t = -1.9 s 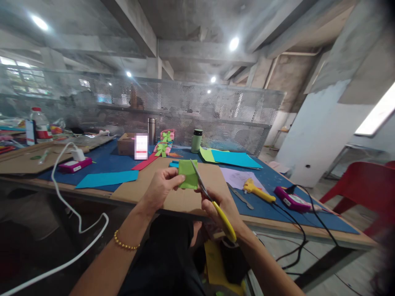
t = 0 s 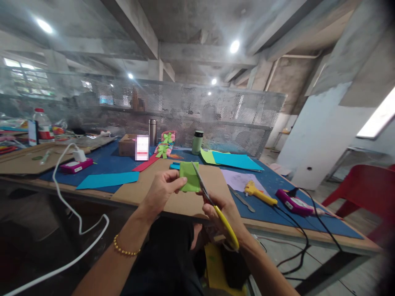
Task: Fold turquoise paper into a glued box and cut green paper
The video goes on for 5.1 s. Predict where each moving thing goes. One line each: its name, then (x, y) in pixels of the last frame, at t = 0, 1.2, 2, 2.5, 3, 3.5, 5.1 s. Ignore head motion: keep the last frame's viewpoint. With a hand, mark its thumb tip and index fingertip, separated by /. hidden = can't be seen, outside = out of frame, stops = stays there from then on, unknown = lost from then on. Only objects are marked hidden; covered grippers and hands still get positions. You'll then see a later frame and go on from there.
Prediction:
green paper piece: (189, 177) (189, 181) (191, 185) (187, 187) (190, 188) (190, 190) (181, 159)
yellow-handled scissors: (214, 207) (220, 209) (221, 212) (219, 213) (218, 211) (220, 213) (205, 173)
left hand: (188, 178)/(181, 188) (188, 183)/(183, 191) (188, 186)/(182, 195) (185, 188)/(177, 195) (187, 189)/(182, 196) (188, 191)/(183, 197) (184, 159)/(178, 162)
right hand: (201, 204)/(197, 196) (205, 210)/(202, 201) (206, 211)/(202, 204) (205, 211)/(203, 207) (205, 210)/(201, 205) (206, 212)/(203, 207) (208, 173)/(210, 173)

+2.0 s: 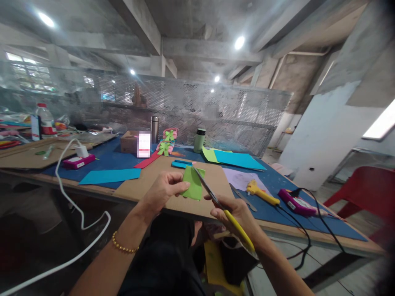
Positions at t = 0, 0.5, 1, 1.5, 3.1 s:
green paper piece: (193, 183) (190, 185) (192, 186) (193, 188) (183, 157)
yellow-handled scissors: (223, 211) (221, 211) (220, 210) (222, 211) (207, 172)
left hand: (191, 185)/(185, 193) (188, 186)/(179, 193) (190, 187)/(184, 194) (190, 189)/(185, 195) (186, 157)/(180, 160)
right hand: (209, 210)/(204, 202) (207, 209)/(205, 205) (208, 209)/(203, 203) (208, 210)/(205, 205) (210, 171)/(212, 172)

